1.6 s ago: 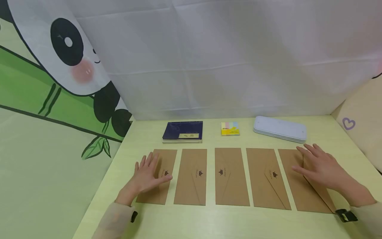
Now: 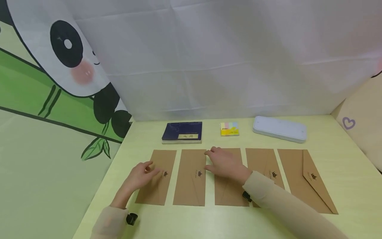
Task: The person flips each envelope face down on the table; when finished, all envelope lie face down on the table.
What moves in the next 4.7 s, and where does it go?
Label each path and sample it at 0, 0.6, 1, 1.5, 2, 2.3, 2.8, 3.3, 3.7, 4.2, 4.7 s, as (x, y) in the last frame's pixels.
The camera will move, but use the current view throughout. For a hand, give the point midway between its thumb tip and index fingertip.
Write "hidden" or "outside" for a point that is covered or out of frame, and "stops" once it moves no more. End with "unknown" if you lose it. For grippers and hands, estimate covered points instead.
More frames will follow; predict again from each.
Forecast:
left hand: (151, 165) (146, 169) (143, 171) (145, 174) (145, 174) (145, 174) (145, 174) (144, 174) (143, 174) (141, 173) (141, 170)
right hand: (200, 161) (183, 169) (174, 178) (170, 183) (168, 184) stops

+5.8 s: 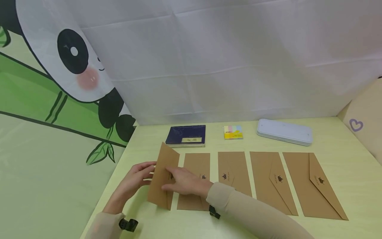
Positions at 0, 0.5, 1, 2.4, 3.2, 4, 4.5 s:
left hand: (152, 164) (158, 165) (161, 168) (156, 172) (146, 176) stops
right hand: (159, 176) (159, 173) (159, 172) (165, 166) (169, 174) (170, 184) (169, 183)

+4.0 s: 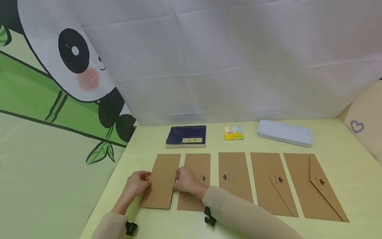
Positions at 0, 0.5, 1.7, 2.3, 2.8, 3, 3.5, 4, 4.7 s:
left hand: (146, 178) (147, 178) (162, 173) (177, 179) (178, 184) (178, 184) (179, 183) stops
right hand: (170, 184) (169, 184) (180, 179) (197, 177) (203, 171) (202, 171) stops

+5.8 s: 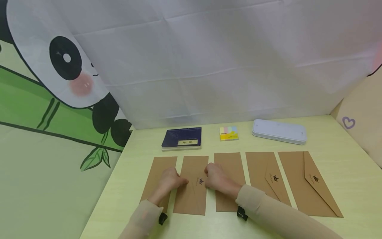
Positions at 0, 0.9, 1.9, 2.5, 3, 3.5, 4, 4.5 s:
brown envelope: (192, 185) (192, 184) (191, 184) (192, 181) (194, 179) (198, 178) (201, 178) (201, 178)
left hand: (179, 181) (178, 182) (175, 180) (177, 172) (181, 169) (187, 169) (193, 171) (194, 173)
right hand: (201, 180) (201, 181) (200, 179) (194, 179) (192, 179) (190, 172) (192, 167) (195, 167)

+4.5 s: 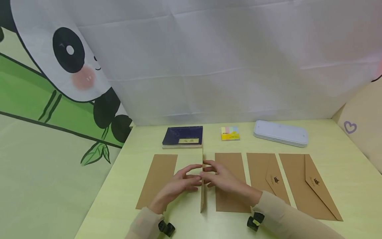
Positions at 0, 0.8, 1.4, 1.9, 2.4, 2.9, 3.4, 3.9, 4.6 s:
brown envelope: (203, 177) (198, 178) (195, 180) stops
left hand: (196, 171) (187, 173) (179, 174) (178, 176) (178, 177) (177, 179) (189, 174) (201, 176) (207, 179)
right hand: (197, 166) (200, 165) (203, 175) (202, 178) (203, 183) (201, 178) (206, 175) (223, 174) (233, 175)

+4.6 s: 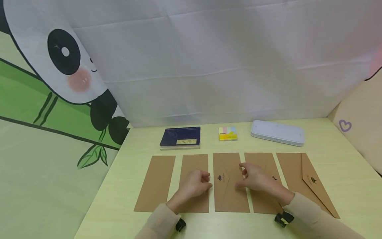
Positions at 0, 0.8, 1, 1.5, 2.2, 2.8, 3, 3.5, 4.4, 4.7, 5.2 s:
left hand: (206, 180) (206, 185) (207, 181) (206, 181) (206, 181) (208, 182) (210, 183) (218, 178) (223, 168) (223, 167) (222, 164)
right hand: (231, 175) (232, 174) (232, 174) (232, 174) (231, 175) (234, 169) (235, 169) (234, 165) (227, 175) (224, 174) (222, 172)

